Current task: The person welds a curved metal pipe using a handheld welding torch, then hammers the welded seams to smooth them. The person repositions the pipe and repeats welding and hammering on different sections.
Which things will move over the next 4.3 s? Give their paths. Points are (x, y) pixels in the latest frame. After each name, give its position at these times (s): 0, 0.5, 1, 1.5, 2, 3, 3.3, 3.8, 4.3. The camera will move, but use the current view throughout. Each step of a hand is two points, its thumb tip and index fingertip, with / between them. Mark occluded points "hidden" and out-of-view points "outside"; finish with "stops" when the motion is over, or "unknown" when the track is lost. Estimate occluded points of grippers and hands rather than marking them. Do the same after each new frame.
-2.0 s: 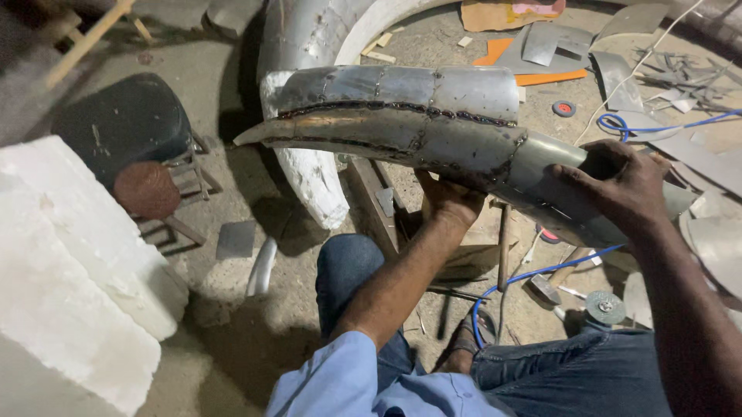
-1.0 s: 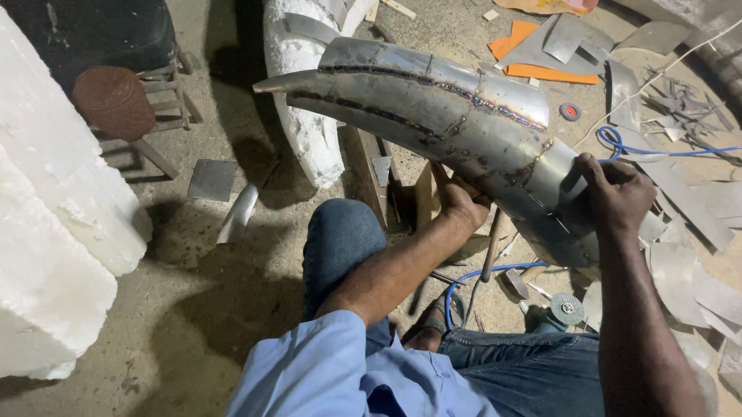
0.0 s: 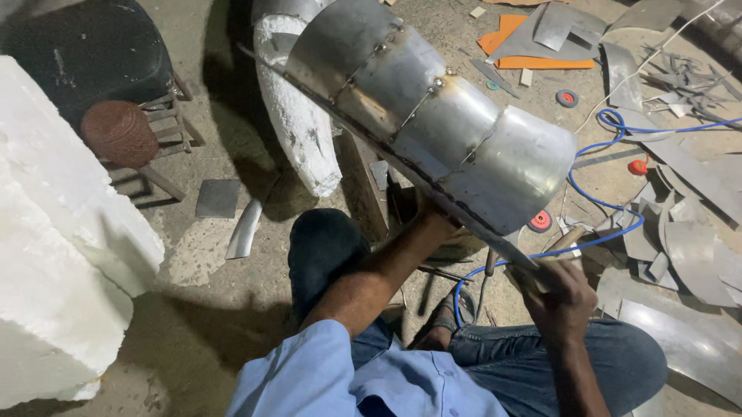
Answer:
curved welded metal pipe section: (423, 145) (416, 180) (465, 184) (448, 201) (452, 202) (446, 210) (442, 213) (436, 223) (437, 222)
hammer with slim wooden handle: (490, 259) (490, 259) (490, 259) (490, 259) (542, 193) (532, 190) (527, 193) (505, 210) (626, 263)
left hand: (421, 160)/(458, 159) (391, 189)/(412, 199) (421, 181)/(436, 194) (414, 190)/(431, 205) (424, 183)/(434, 204) (421, 191)/(431, 207) (417, 192)/(428, 208) (410, 200)/(422, 215) (410, 202)/(423, 216)
right hand: (519, 271)/(532, 262) (429, 297)/(433, 293) (425, 279)/(430, 265) (501, 261)/(509, 259) (530, 238)/(541, 227) (524, 236)/(543, 216) (522, 237)/(539, 219) (505, 253)/(524, 234) (545, 252)/(579, 235)

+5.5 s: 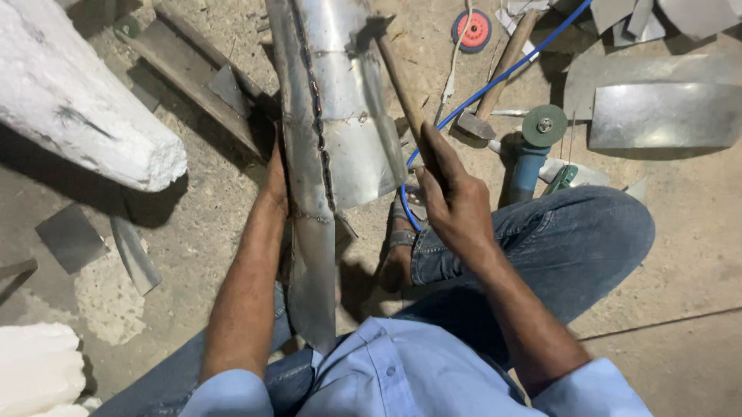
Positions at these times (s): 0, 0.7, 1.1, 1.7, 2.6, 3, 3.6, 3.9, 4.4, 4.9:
curved welded metal pipe section: (332, 119) (328, 121) (331, 130) (328, 129) (333, 125) (333, 122) (330, 124) (326, 124) (317, 123) (335, 121)
hammer with slim wooden handle: (403, 95) (414, 92) (400, 104) (529, 96) (624, 168) (561, 91) (493, 77) (479, 90) (433, 97) (541, 77)
left hand: (284, 121)/(315, 118) (280, 125)/(310, 122) (282, 136)/(312, 131) (281, 131)/(311, 127) (275, 126)/(311, 119) (272, 126)/(310, 121) (274, 124)/(309, 125) (277, 127)/(306, 128) (278, 125)/(313, 122) (286, 118)/(321, 113)
right hand: (425, 181)/(433, 133) (426, 169)/(438, 131) (412, 168)/(420, 151) (486, 178)/(485, 181) (507, 168)/(506, 164) (452, 155)/(462, 148) (446, 156)/(457, 153) (441, 163)/(448, 168) (435, 180)/(448, 188) (479, 155)/(485, 139)

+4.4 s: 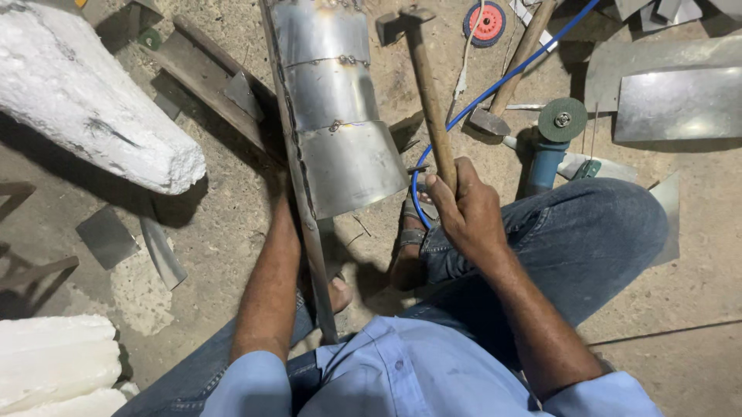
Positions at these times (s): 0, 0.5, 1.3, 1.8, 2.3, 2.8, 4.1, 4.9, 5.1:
curved welded metal pipe section: (325, 125) (342, 122) (322, 119) (277, 144) (28, 100) (144, 141) (178, 147) (241, 254) (238, 262)
hammer with slim wooden handle: (429, 98) (524, 79) (421, 120) (409, 114) stops
left hand: (287, 128)/(321, 124) (294, 121)/(329, 115) (260, 132)/(300, 119) (203, 164)/(262, 141) (20, 195)/(42, 136) (170, 270)/(222, 161) (234, 201)/(251, 162) (180, 257)/(189, 197) (177, 285)/(185, 228)
right hand: (434, 180)/(448, 188) (464, 159)/(474, 142) (425, 134)/(442, 112) (320, 186)/(323, 98) (310, 264)/(314, 207) (443, 101)/(444, 139) (422, 199)/(438, 193) (374, 344)/(337, 335) (358, 352)/(334, 348)

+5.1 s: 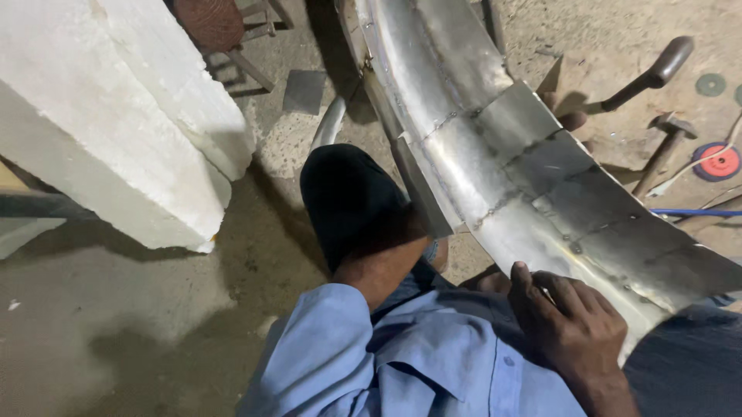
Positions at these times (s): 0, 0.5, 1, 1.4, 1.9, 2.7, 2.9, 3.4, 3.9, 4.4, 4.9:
curved welded metal pipe section: (493, 156) (443, 168) (445, 161) (468, 115) (513, 47) (582, 112) (577, 121) (593, 124) (567, 139) (592, 121) (557, 29)
left hand: (422, 142)/(449, 115) (405, 164)/(426, 144) (411, 164)/(433, 145) (491, 102)/(534, 86) (473, 111)/(493, 99) (542, 111)/(544, 122) (542, 111)/(525, 115) (642, 101)/(654, 7) (524, 94)/(504, 105) (539, 113)/(543, 124) (489, 23)/(514, 14)
right hand: (522, 283)/(518, 262) (517, 274)/(511, 263) (508, 268)/(502, 249) (531, 267)/(530, 232) (546, 245)/(549, 227) (525, 239)/(536, 226) (520, 240)/(527, 231) (506, 233)/(511, 224) (506, 231)/(512, 225) (515, 230)/(524, 221) (571, 170)/(581, 121)

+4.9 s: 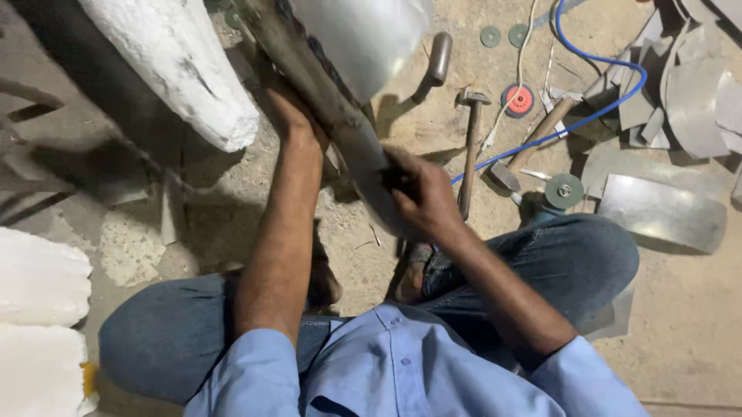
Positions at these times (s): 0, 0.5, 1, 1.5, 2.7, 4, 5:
curved welded metal pipe section: (330, 58) outside outside outside outside outside outside
left hand: (267, 62)/(291, 41) outside outside outside outside outside outside
right hand: (401, 190)/(388, 146) (339, 42)/outside outside outside (298, 12)/outside unknown

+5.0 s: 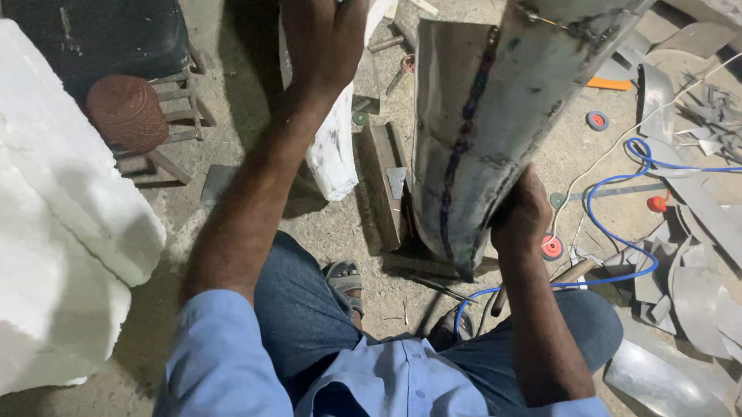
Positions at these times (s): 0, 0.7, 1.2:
curved welded metal pipe section: (493, 127) (456, 167) (436, 176)
left hand: outside (373, 75)/(387, 77) (380, 84)/(377, 117)
right hand: (535, 166)/(508, 154) (496, 187)/(475, 182) (474, 183)/(452, 182)

